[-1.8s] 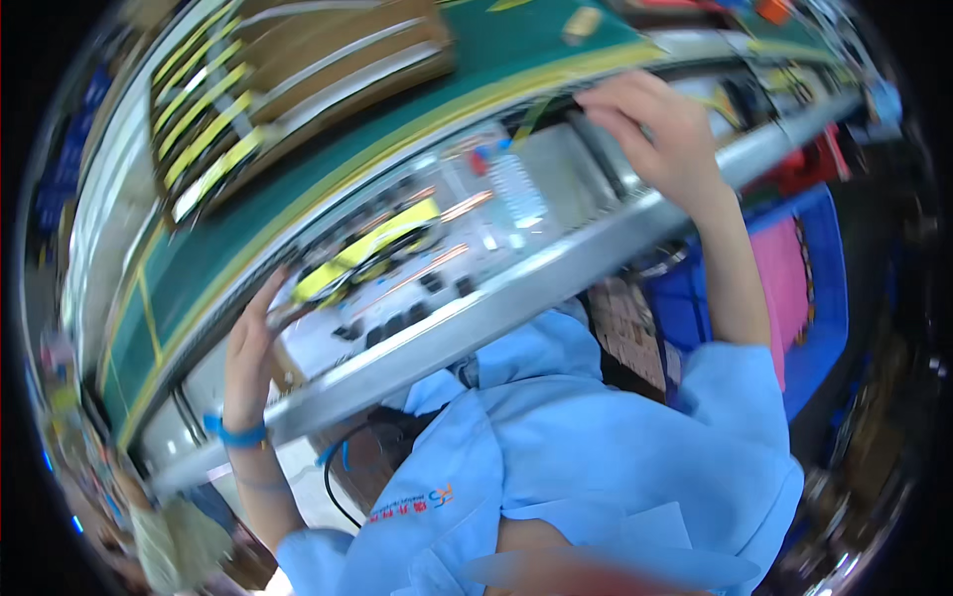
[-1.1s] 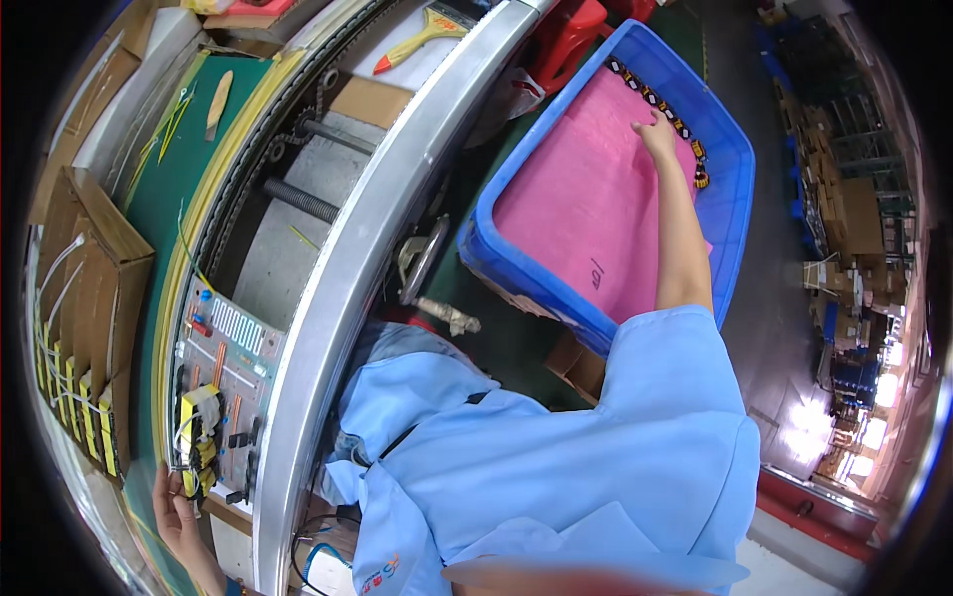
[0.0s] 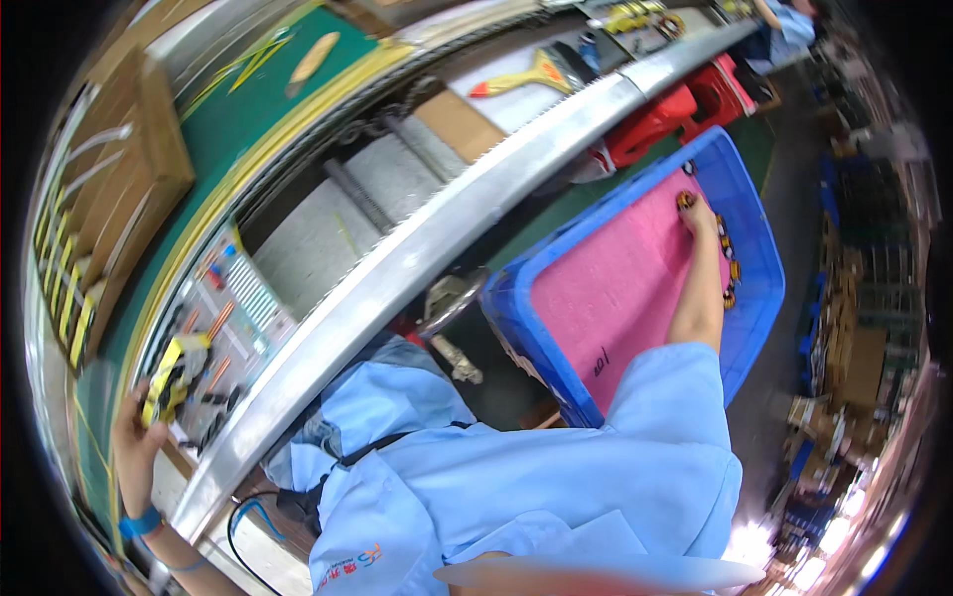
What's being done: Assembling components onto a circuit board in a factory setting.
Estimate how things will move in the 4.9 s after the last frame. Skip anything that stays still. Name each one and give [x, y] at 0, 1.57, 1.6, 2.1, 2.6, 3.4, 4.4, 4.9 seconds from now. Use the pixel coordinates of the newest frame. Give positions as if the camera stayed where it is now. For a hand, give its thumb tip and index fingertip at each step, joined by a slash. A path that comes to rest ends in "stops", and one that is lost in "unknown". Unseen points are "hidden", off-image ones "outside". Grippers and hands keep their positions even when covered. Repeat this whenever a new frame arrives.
circuit board: [209, 343] [232, 356] [232, 356] [232, 356] [232, 356] [232, 356] [222, 360] [223, 360]
copper and yellow toroidal coil: hidden [151, 312] [149, 313] [172, 310] [201, 299] [193, 308] stops
copper and yellow toroidal coil: [686, 201] [165, 222] [160, 226] hidden hidden hidden [252, 329] [257, 323]
left hand: [160, 425]/[145, 384] [182, 356]/[122, 234] [180, 354]/[117, 235] [198, 332]/[161, 233] [213, 318]/[195, 232] [119, 384]/[90, 350] [179, 420]/[151, 384] [178, 425]/[150, 385]
right hand: [684, 211]/[693, 198] [212, 267]/[162, 286] [208, 264]/[157, 285] [272, 87]/[246, 75] [277, 83]/[253, 78] [277, 29]/[286, 33] [272, 353]/[267, 325] [272, 341]/[276, 324]

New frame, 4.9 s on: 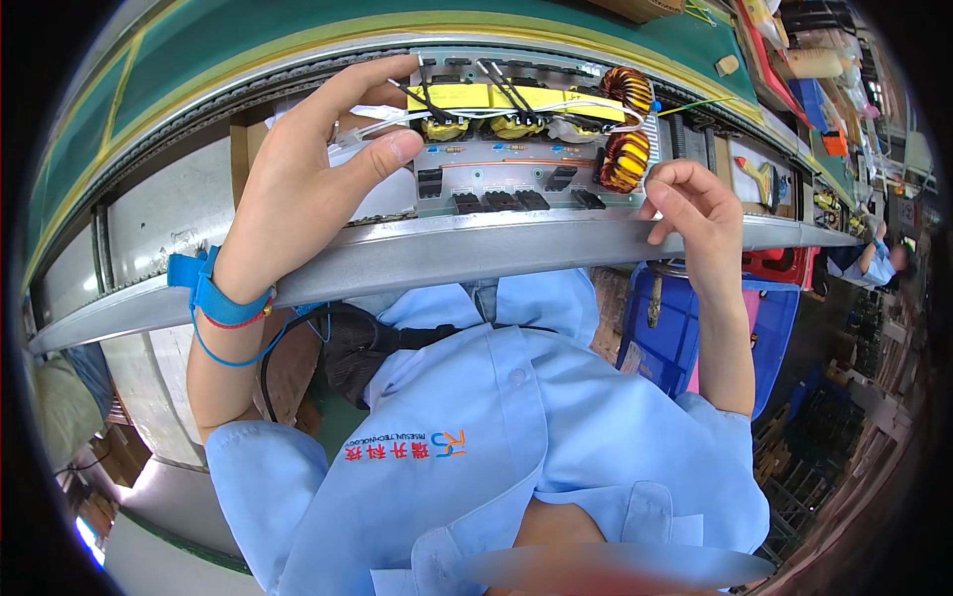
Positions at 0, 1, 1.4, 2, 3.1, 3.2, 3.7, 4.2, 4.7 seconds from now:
circuit board: [529, 142] [518, 142] [610, 143] [729, 158] [794, 185] [808, 192] stops
copper and yellow toroidal coil: [625, 94] [619, 95] [693, 116] [772, 152] [818, 181] [821, 177] [821, 177] hidden hidden
copper and yellow toroidal coil: [624, 161] [617, 166] [693, 177] [770, 194] [819, 208] [825, 207] [825, 207] hidden hidden
short yellow-green wire piece: [644, 166] [644, 166] [644, 166] [644, 166] [644, 166] [644, 166] [644, 166] [644, 166] [637, 191]
left hand: [413, 142]/[412, 63] [390, 119]/[395, 68] [494, 107]/[487, 70] [630, 133]/[597, 80] [399, 65]/[415, 47] [404, 68]/[418, 51] [398, 120]/[409, 105] [404, 142]/[415, 128] unknown
right hand: [646, 192]/[643, 181] [620, 210]/[629, 145] [558, 286]/[540, 249] [669, 233]/[664, 195] [775, 145]/[769, 119] [756, 114]/[751, 88] outside [689, 83]/[695, 86] [646, 172]/[641, 165]

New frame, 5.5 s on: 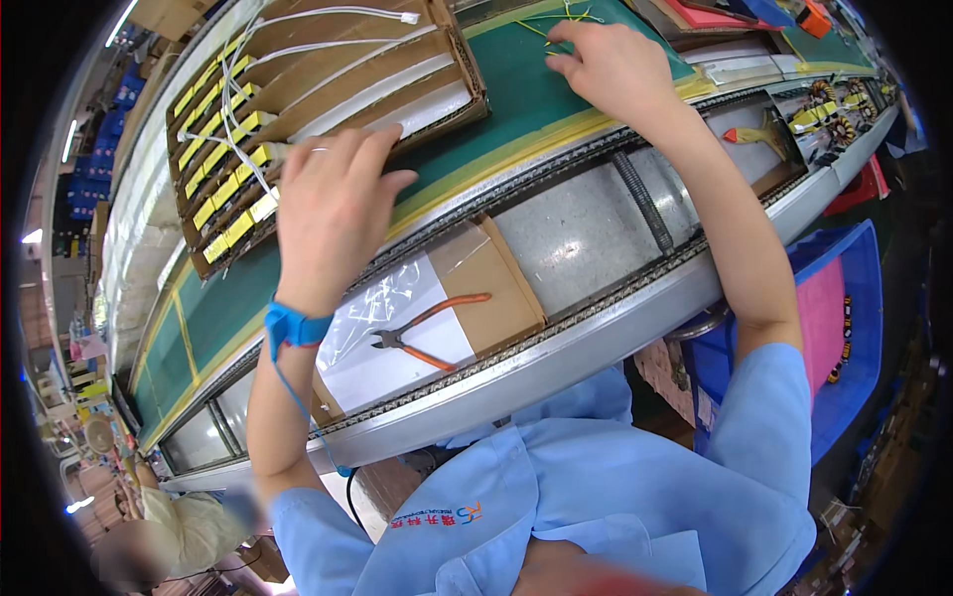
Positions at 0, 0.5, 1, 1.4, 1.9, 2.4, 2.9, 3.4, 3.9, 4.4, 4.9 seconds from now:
cardboard tray with dividers: [328, 112] [252, 64] [304, 95] [319, 103] [331, 83] stops
circuit board: hidden hidden hidden [205, 441] [205, 441] [232, 420] [228, 411] [272, 379] [399, 318] [408, 316] [408, 316]
yellow transformer with white leads: [265, 207] [266, 203] [267, 199] [268, 196] [286, 178] [286, 178] [286, 178] [286, 178] [286, 178] [286, 178] hidden
yellow transformer: [238, 228] [238, 226] [238, 223] [238, 221] [254, 203] [254, 203] [254, 203] [254, 203] [254, 203] [254, 203] hidden
yellow transformer: [216, 249] [216, 247] [216, 245] [216, 243] [228, 225] [228, 225] [228, 225] [228, 225] [228, 225] [228, 225] hidden
yellow-green ground wire: hidden hidden [569, 56] outside [595, 30] [558, 50] [583, 46] hidden hidden hidden hidden
left hand: [389, 171]/[388, 135] [283, 103]/[275, 75] [356, 138]/[352, 119] [394, 140]/[395, 129] [408, 300]/[405, 273] [212, 435]/[211, 442] [222, 443]/[222, 450] [252, 438]/[252, 446] [358, 426]/[346, 412] [249, 264]/[246, 259] [268, 188]/[243, 187]
right hand: [564, 53]/[564, 35] [589, 64]/[588, 62] [622, 61]/[621, 57] [632, 18]/[628, 11] [613, 35]/[620, 31] [588, 42]/[591, 36] [606, 43]/[601, 27] [367, 158]/[344, 141] [292, 169]/[302, 157] [279, 58]/[279, 82] [292, 179]/[283, 166]

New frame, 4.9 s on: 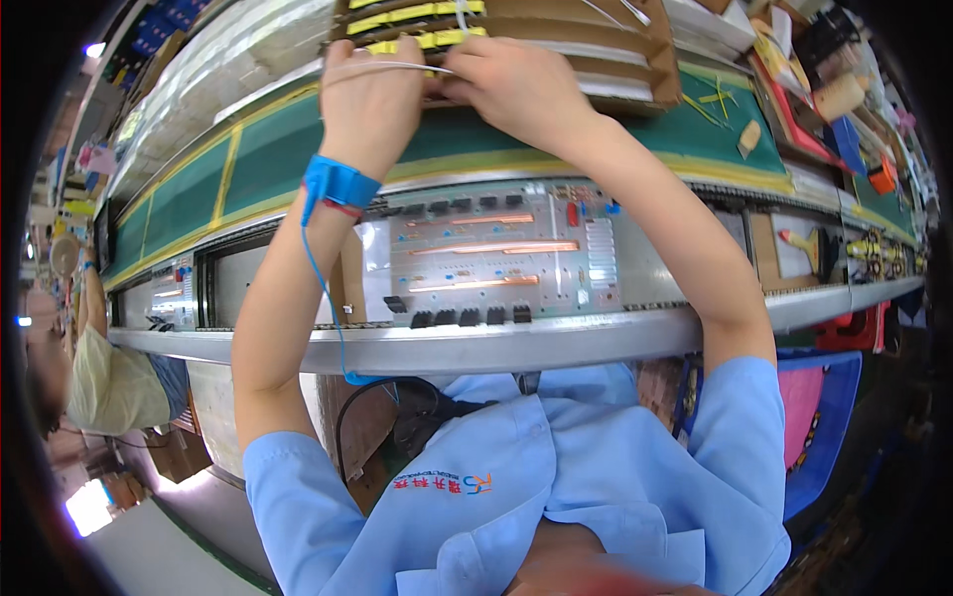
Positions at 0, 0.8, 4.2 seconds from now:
left hand: [418, 81]/[399, 65] [430, 82]/[409, 36] [436, 271]/[474, 228]
right hand: [456, 85]/[452, 69] [776, 60]/[745, 70] [741, 132]/[747, 103]

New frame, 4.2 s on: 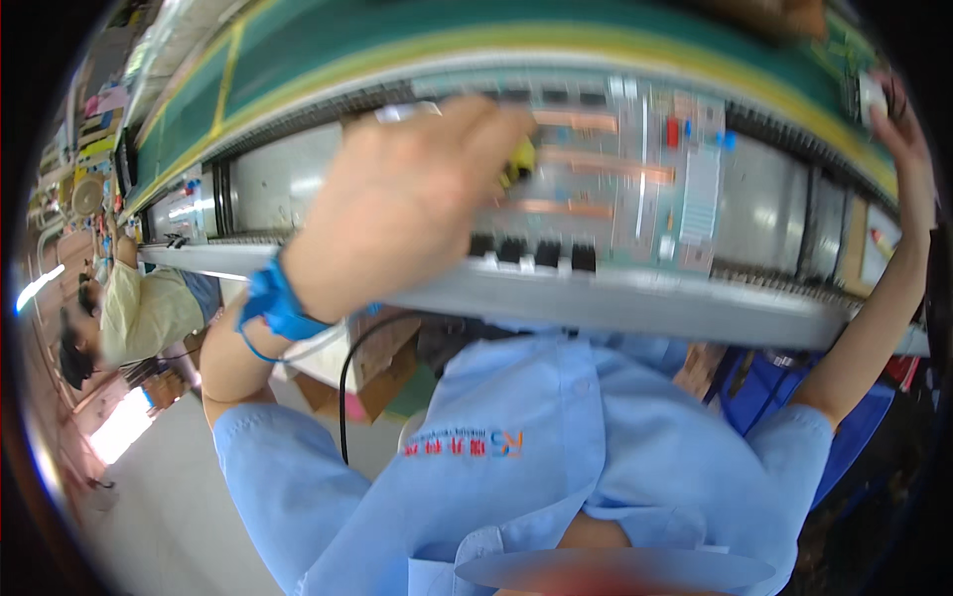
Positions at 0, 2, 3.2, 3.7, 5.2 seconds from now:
yellow transformer with white leads: hidden [644, 147] [640, 159] [633, 163] [619, 157]
yellow transformer: [515, 158] [543, 153] stops
yellow transformer: hidden hidden [417, 131] [467, 151] [468, 148]

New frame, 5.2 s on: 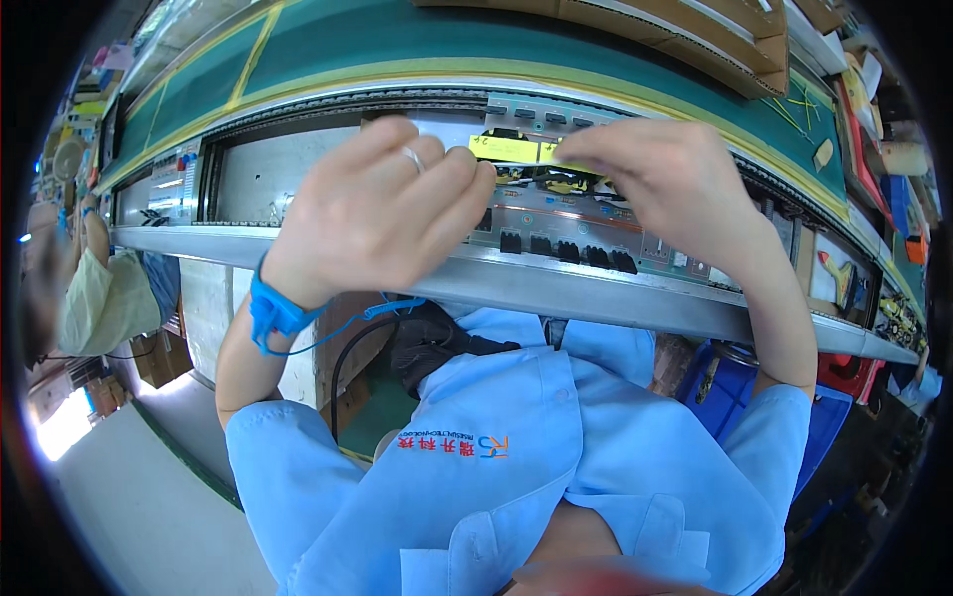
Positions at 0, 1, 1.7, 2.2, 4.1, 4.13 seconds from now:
yellow-green ground wire: hidden [761, 97] [756, 178] [747, 195] [785, 191] [785, 191]
left hand: [438, 196]/[478, 162] [490, 195]/[508, 162] [554, 146]/[510, 98] [522, 135]/[527, 88] [646, 314]/[675, 322] [649, 313]/[679, 321]
right hand: [609, 148]/[578, 136] [775, 109]/[782, 107] [781, 181]/[783, 173] [758, 200]/[763, 202] [751, 471]/[757, 480] [749, 475]/[754, 485]

